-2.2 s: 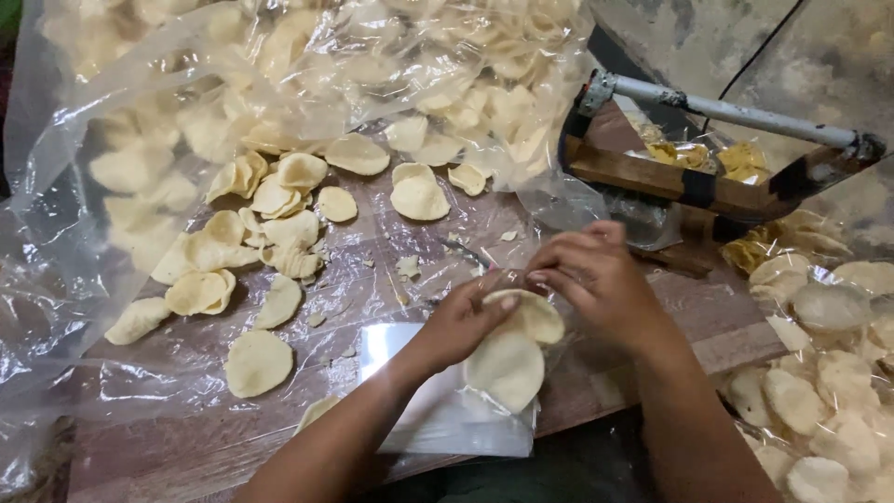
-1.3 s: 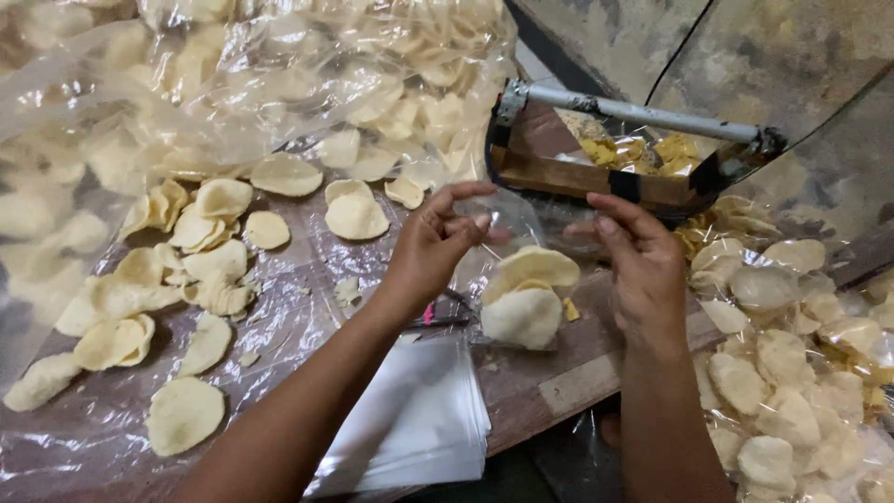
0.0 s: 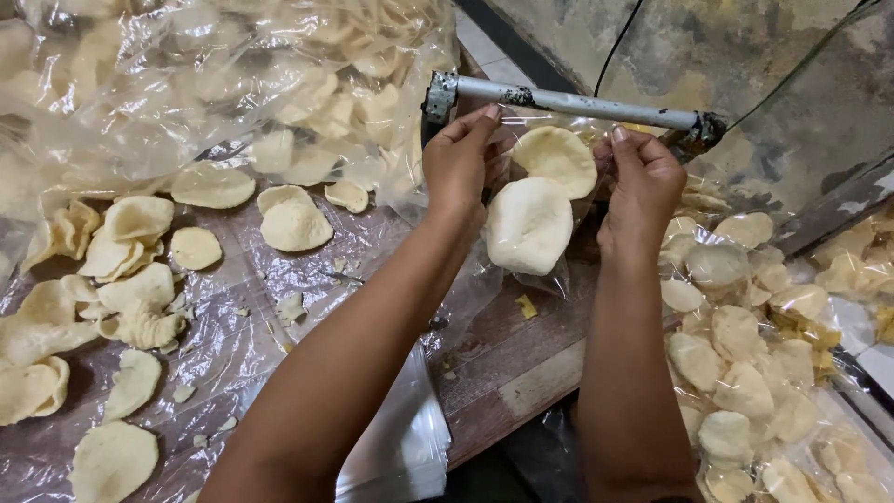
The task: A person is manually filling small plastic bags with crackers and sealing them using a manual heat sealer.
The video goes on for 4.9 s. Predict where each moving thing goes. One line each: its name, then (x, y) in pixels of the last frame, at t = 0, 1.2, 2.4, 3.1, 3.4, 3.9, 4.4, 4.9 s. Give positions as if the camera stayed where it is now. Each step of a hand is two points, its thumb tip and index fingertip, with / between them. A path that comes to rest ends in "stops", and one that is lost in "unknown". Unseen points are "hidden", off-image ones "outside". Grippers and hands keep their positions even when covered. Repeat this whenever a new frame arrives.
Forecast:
clear bag of crackers: (539, 198) (513, 308) (688, 368) hidden hidden hidden hidden hidden
clear bag of crackers: hidden hidden hidden hidden (347, 417) (261, 355) (203, 365) outside
stack of empty plastic bags: (377, 433) (377, 433) (377, 433) (344, 450) (343, 459) (324, 446) stops
left hand: (495, 113)/(497, 115) (443, 231)/(448, 226) (606, 463)/(612, 407) (313, 427)/(308, 384) (310, 395)/(304, 382) (146, 346)/(191, 371) (175, 373)/(164, 356) outside
right hand: (620, 131)/(613, 137) (533, 311)/(575, 253) (674, 373)/(727, 380) (389, 378)/(390, 370) (373, 347)/(358, 347) (323, 303)/(321, 298) (230, 367)/(227, 350) (351, 360)/(334, 287)

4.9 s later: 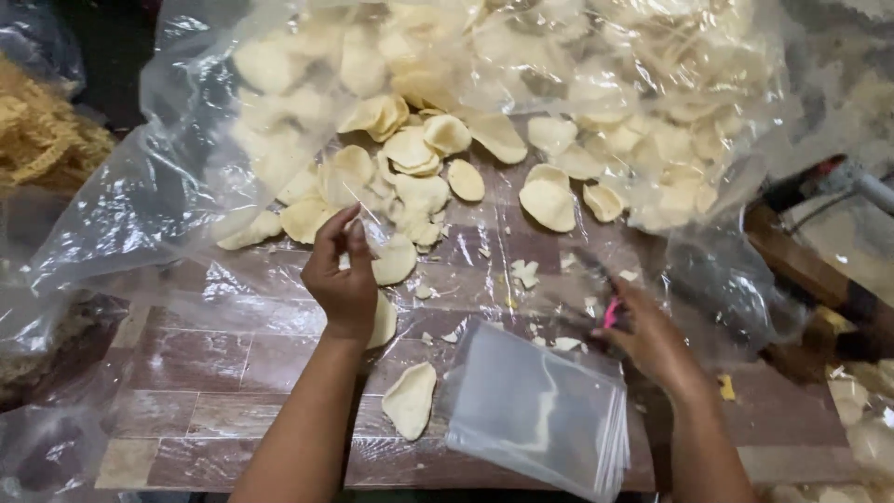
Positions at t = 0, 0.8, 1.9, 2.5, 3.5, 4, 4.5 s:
clear bag of crackers: (374, 210) (374, 208) (406, 240) (415, 244) (410, 249) stops
metal tongs with pink band: (603, 300) (534, 190) (495, 258) (555, 264) (491, 269) (491, 232) (467, 214)
oblong cracker: (394, 260) (459, 211) hidden hidden hidden hidden hidden
left hand: (357, 226)/(357, 209) (399, 231)/(401, 218) (434, 253)/(438, 234) (414, 250)/(421, 225) (406, 246)/(413, 222) (402, 244)/(408, 216) (396, 242)/(401, 214)
right hand: (588, 346)/(603, 278) (550, 209)/(552, 155) (517, 272)/(507, 261) (568, 284)/(565, 248) (511, 280)/(494, 252) (502, 255)/(505, 233) (483, 249)/(486, 220)

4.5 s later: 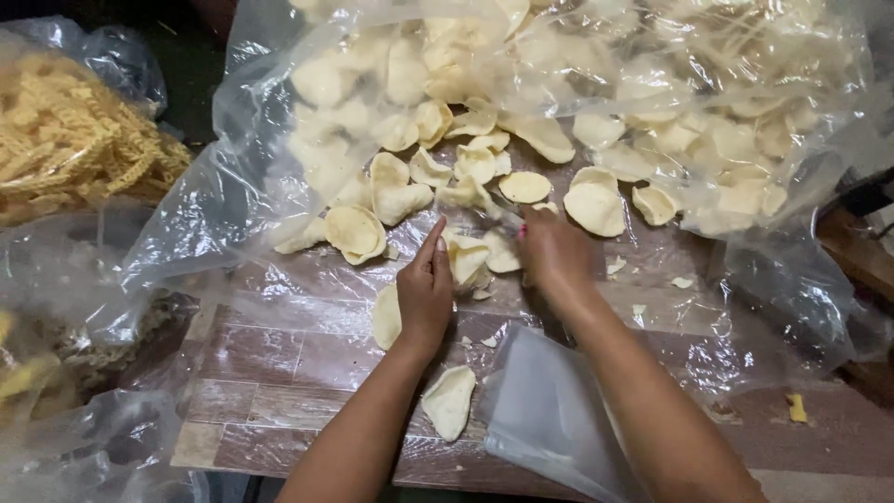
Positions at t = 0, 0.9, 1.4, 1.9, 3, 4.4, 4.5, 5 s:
clear bag of crackers: (447, 257) (450, 250) (463, 263) (458, 255) (607, 303) (869, 379) (872, 384) (887, 377)
metal tongs with pink band: (508, 221) (560, 260) (611, 238) (591, 218) (626, 351) stops
left hand: (438, 250)/(443, 222) (467, 257)/(465, 222) (457, 227)/(465, 194) (457, 212)/(470, 193) (634, 240)/(649, 221) (841, 314)/(846, 305) (877, 301)/(880, 296) (892, 315)/outside
right hand: (525, 256)/(529, 227) (589, 294)/(577, 266) (634, 294)/(628, 246) (617, 255)/(612, 231) (632, 349)/(649, 311) outside outside outside

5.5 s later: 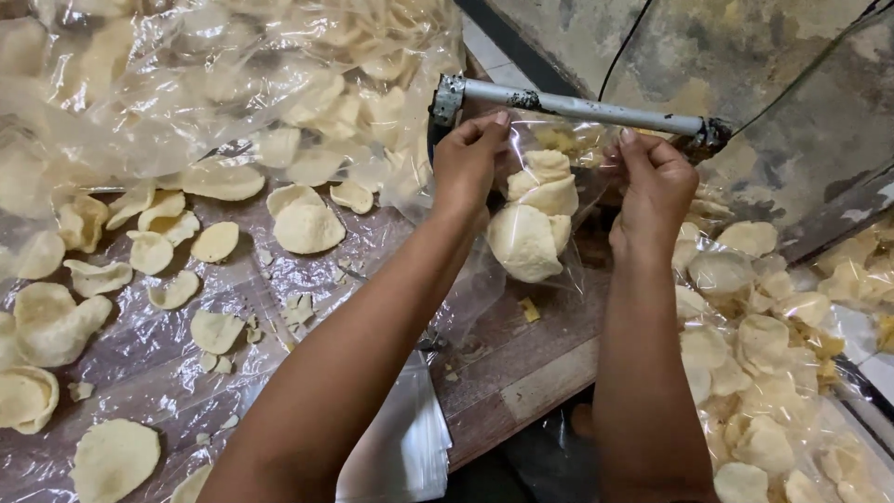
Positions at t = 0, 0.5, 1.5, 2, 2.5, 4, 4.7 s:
clear bag of crackers: (536, 210) (533, 224) (733, 365) hidden hidden hidden hidden
clear bag of crackers: hidden hidden hidden hidden (375, 412) (250, 383) (64, 342)
metal tongs with pink band: (426, 340) (426, 340) (426, 340) (426, 340) (426, 340) (426, 340) (375, 231)
left hand: (506, 117)/(508, 121) (506, 146)/(510, 146) (628, 352)/(621, 305) (590, 414)/(592, 372) (347, 380)/(352, 359) (209, 398)/(240, 366) (102, 347)/(101, 323)
right hand: (627, 130)/(622, 139) (635, 153)/(663, 151) (799, 337)/(819, 324) (672, 385)/(706, 356) (431, 371)/(435, 365) (292, 371)/(285, 326) (356, 266)/(346, 237)

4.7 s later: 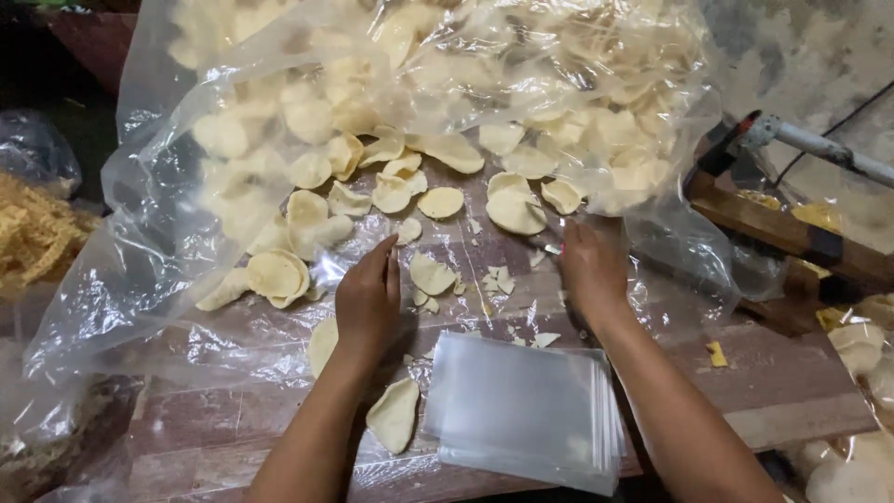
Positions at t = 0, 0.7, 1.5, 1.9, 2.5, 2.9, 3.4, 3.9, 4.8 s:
clear bag of crackers: (370, 245) (374, 254) (335, 250) (399, 270) (345, 253) (348, 255) (342, 263) (335, 257) (344, 258)
metal tongs with pink band: (559, 235) (483, 295) (489, 281) (468, 279) (498, 309) (480, 316) (444, 291) (468, 220) (476, 284)
large round cracker: (515, 211) (443, 270) (454, 263) (424, 264) (350, 250) (352, 251) (329, 258) (319, 252) (322, 252)
round cracker: (508, 186) (433, 292) (417, 327) (417, 327) (417, 327) (415, 312) (379, 263) (379, 263) hidden
left hand: (394, 257)/(395, 238) (400, 274)/(396, 247) (372, 267)/(366, 241) (434, 295)/(447, 273) (352, 265)/(355, 239) (361, 266)/(362, 238) (389, 274)/(386, 243) (366, 264)/(366, 236) (377, 271)/(377, 243)
right hand: (565, 259)/(569, 230) (491, 318)/(486, 293) (507, 301)/(503, 281) (479, 283)/(475, 278) (500, 326)/(500, 304) (495, 337)/(488, 322) (467, 329)/(459, 297) (494, 247)/(490, 227) (503, 290)/(485, 263)

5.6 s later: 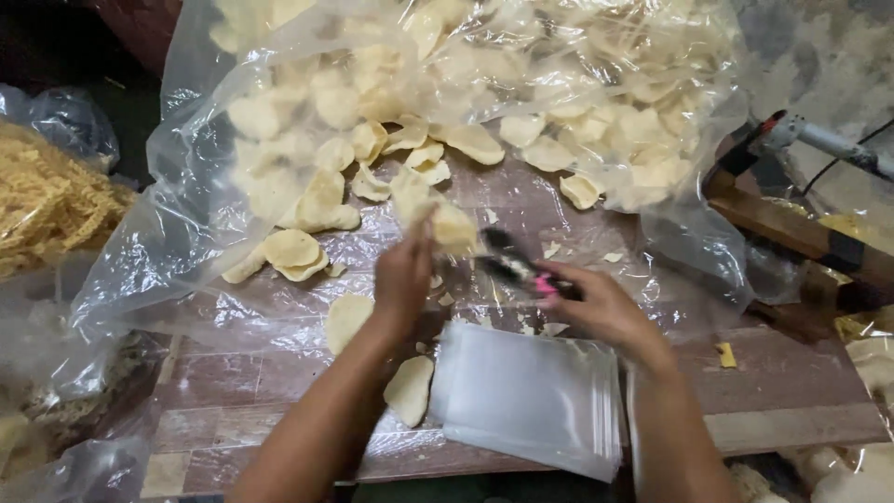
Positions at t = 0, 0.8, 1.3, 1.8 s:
clear bag of crackers: (430, 212) (593, 351) (639, 352) (637, 325)
metal tongs with pink band: (528, 275) (631, 320) (721, 359) (721, 359)
left hand: (442, 235)/(446, 212) (639, 265)/(661, 217) (684, 357)/(660, 281) (622, 323)/(630, 257)
right hand: (540, 315)/(539, 270) (643, 305)/(642, 299) (683, 296)/(681, 294) (688, 310)/(677, 306)

